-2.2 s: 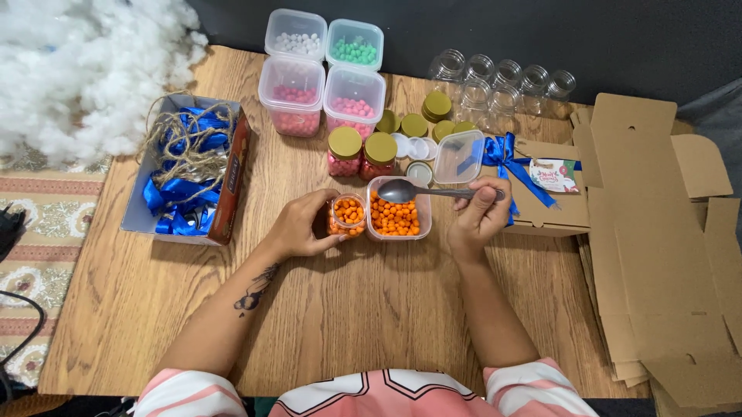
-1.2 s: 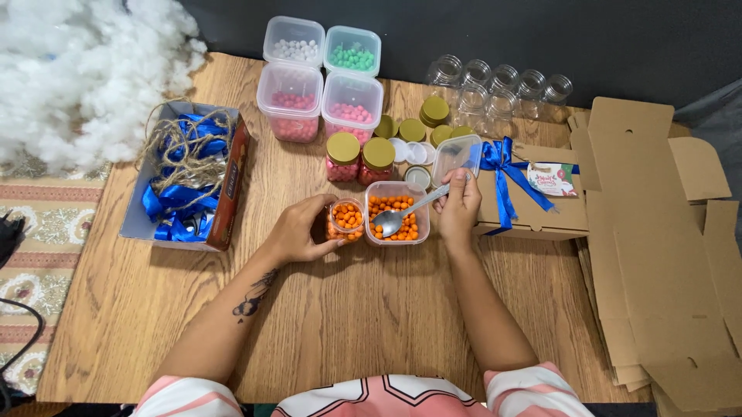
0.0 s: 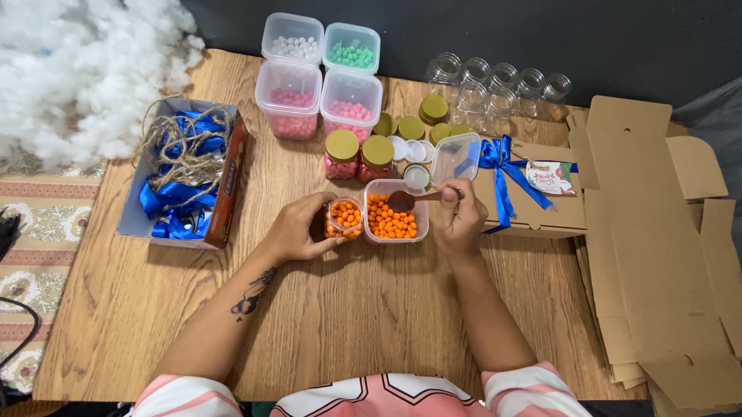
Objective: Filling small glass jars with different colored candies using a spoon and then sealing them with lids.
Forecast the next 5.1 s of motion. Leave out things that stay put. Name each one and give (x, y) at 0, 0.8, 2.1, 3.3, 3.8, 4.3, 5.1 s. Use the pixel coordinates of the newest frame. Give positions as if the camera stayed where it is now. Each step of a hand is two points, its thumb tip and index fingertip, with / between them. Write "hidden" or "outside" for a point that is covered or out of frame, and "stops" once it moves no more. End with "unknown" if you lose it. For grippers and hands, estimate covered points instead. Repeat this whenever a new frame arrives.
right hand: (450, 187)/(439, 189) (467, 168)/(450, 177) (468, 172)/(449, 185) (443, 190)/(435, 188) (468, 171)/(450, 183) (494, 167)/(473, 176) (465, 175)/(450, 187)

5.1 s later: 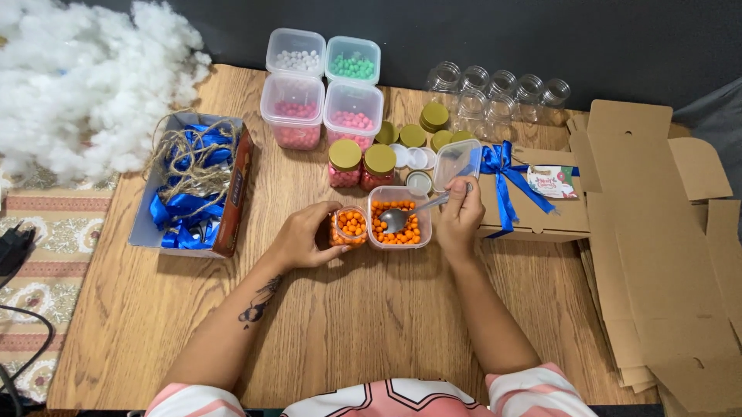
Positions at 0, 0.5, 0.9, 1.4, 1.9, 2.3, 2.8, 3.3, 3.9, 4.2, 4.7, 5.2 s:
right hand: (467, 180)/(453, 192) (485, 174)/(467, 182) (467, 190)/(454, 194) (444, 193)/(438, 193) (464, 177)/(449, 188) (477, 173)/(459, 182) (480, 190)/(464, 190) (456, 183)/(444, 193) (473, 171)/(455, 183) (494, 174)/(474, 181) (446, 197)/(440, 198) (473, 175)/(453, 187)

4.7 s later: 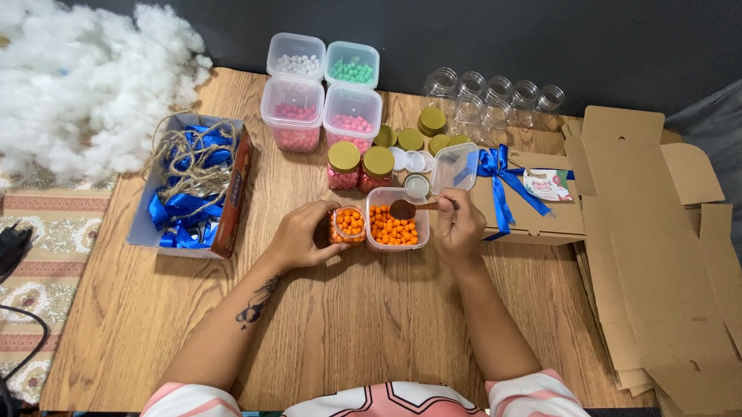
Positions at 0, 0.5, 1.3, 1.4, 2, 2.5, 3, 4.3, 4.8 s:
metal spoon: (424, 206) (420, 210) (405, 200) (413, 199) (416, 216) (424, 207) (405, 202) (458, 270) (461, 287)
small jar of orange candies: (347, 226) (347, 225) (347, 224) (347, 224) (347, 225) (346, 224) (347, 224) (315, 202) (315, 202)
left hand: (348, 247)/(340, 208) (349, 246)/(341, 208) (348, 247)/(341, 207) (347, 247)/(340, 207) (346, 246)/(339, 206) (345, 245)/(338, 206) (346, 246)/(338, 206) (367, 241)/(343, 199) (388, 253)/(356, 188)
right hand: (444, 198)/(438, 198) (470, 177)/(451, 188) (465, 200)/(451, 200) (477, 205)/(462, 202) (462, 181)/(446, 195) (484, 172)/(465, 183) (463, 195)/(449, 197) (445, 293)/(438, 279) (458, 185)/(488, 160)

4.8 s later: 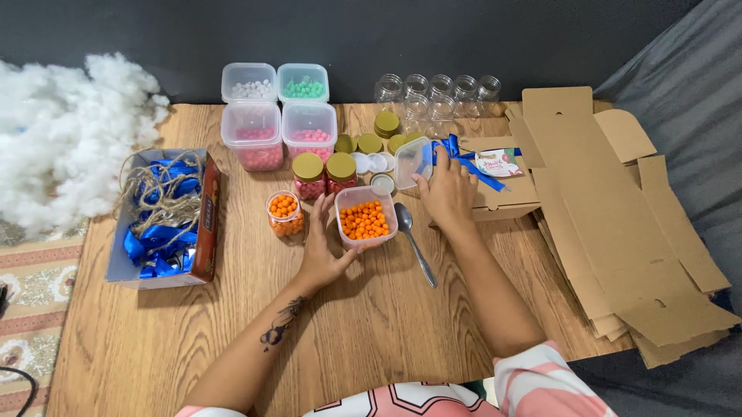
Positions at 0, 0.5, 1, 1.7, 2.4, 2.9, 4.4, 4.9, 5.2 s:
plastic tub of orange candies: (365, 217) (368, 218) (370, 217) (376, 223) (373, 226) (371, 231) (352, 95) stops
clear square plastic lid: (413, 162) (374, 184) (367, 209) (376, 219) (371, 221) (370, 224) (349, 82) (356, 81) (356, 81)
left hand: (361, 249)/(321, 193) (364, 248)/(329, 194) (366, 250)/(345, 202) (362, 242)/(354, 214) (368, 246)/(357, 215) (385, 259)/(359, 209) (377, 261)/(372, 228) (327, 233)/(321, 216) (296, 220)/(261, 188)
right hand: (415, 176)/(439, 149) (398, 197)/(388, 190) (393, 240)/(375, 233) (363, 171)/(367, 190) (373, 190)/(377, 184) (370, 222)/(358, 191) (366, 103)/(357, 73) (380, 181)/(381, 178) (372, 165)/(378, 160)

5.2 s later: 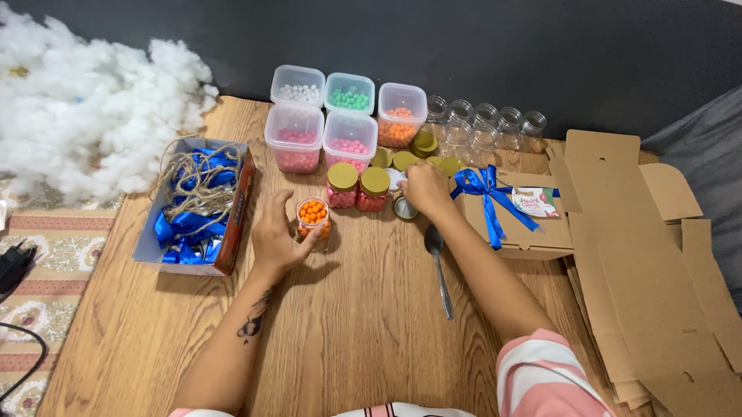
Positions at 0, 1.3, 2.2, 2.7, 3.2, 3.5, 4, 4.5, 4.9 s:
small jar of orange candies: (313, 219) (353, 233) (355, 229) (365, 242) stops
white round inner seal: hidden (356, 225) (356, 223) (368, 237) stops
left hand: (321, 230)/(292, 193) (361, 251)/(353, 204) (352, 233)/(353, 205) (365, 245)/(367, 218) (360, 229)/(368, 208) (361, 222)/(366, 206) (359, 233)/(365, 214) (364, 244)/(363, 218) (354, 227)/(363, 215)
right hand: (402, 185)/(409, 181) (363, 236)/(364, 236) (373, 208)/(366, 194) (385, 226)/(380, 210) (383, 226)/(384, 210) (380, 226)/(382, 207) (372, 229)/(372, 209) (376, 237)/(381, 201) (372, 223)/(380, 201)

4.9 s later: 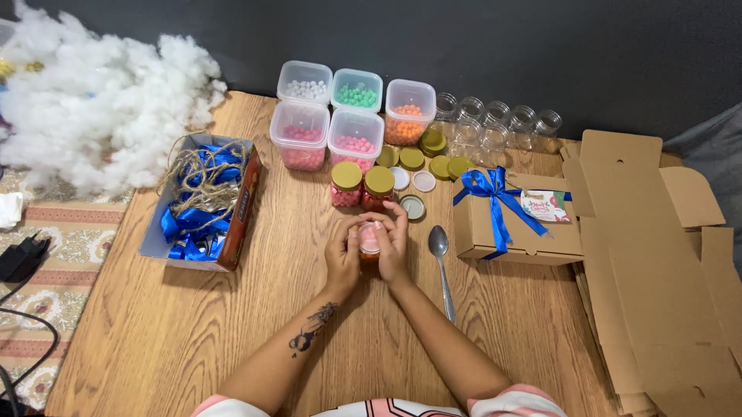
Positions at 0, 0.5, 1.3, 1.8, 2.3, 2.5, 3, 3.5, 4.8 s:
small jar of orange candies: (369, 246) (373, 239) (372, 240) (373, 244) (372, 240) (374, 239) (364, 242) (362, 242) (350, 236)
gold metal jar lid: (459, 167) (441, 174) (401, 190) (368, 234) (372, 233) (371, 231) (368, 232) (369, 236) (352, 227)
gold metal jar lid with white lining: (412, 208) (412, 208) (412, 208) (412, 208) (412, 208) (412, 208) (412, 208) (412, 208) (413, 176)
left hand: (357, 228)/(367, 216) (368, 240)/(369, 219) (386, 255)/(366, 215) (374, 264)/(362, 211) (372, 261)/(364, 212) (376, 262)/(364, 213) (370, 261)/(361, 213) (372, 260)/(360, 218) (358, 260)/(347, 217)
right hand: (376, 224)/(384, 202) (437, 165)/(446, 154) (408, 217)/(402, 177) (385, 248)/(353, 224) (368, 255)/(373, 216) (376, 231)/(401, 243) (368, 255)/(359, 223) (358, 253)/(366, 222) (420, 187)/(418, 175)

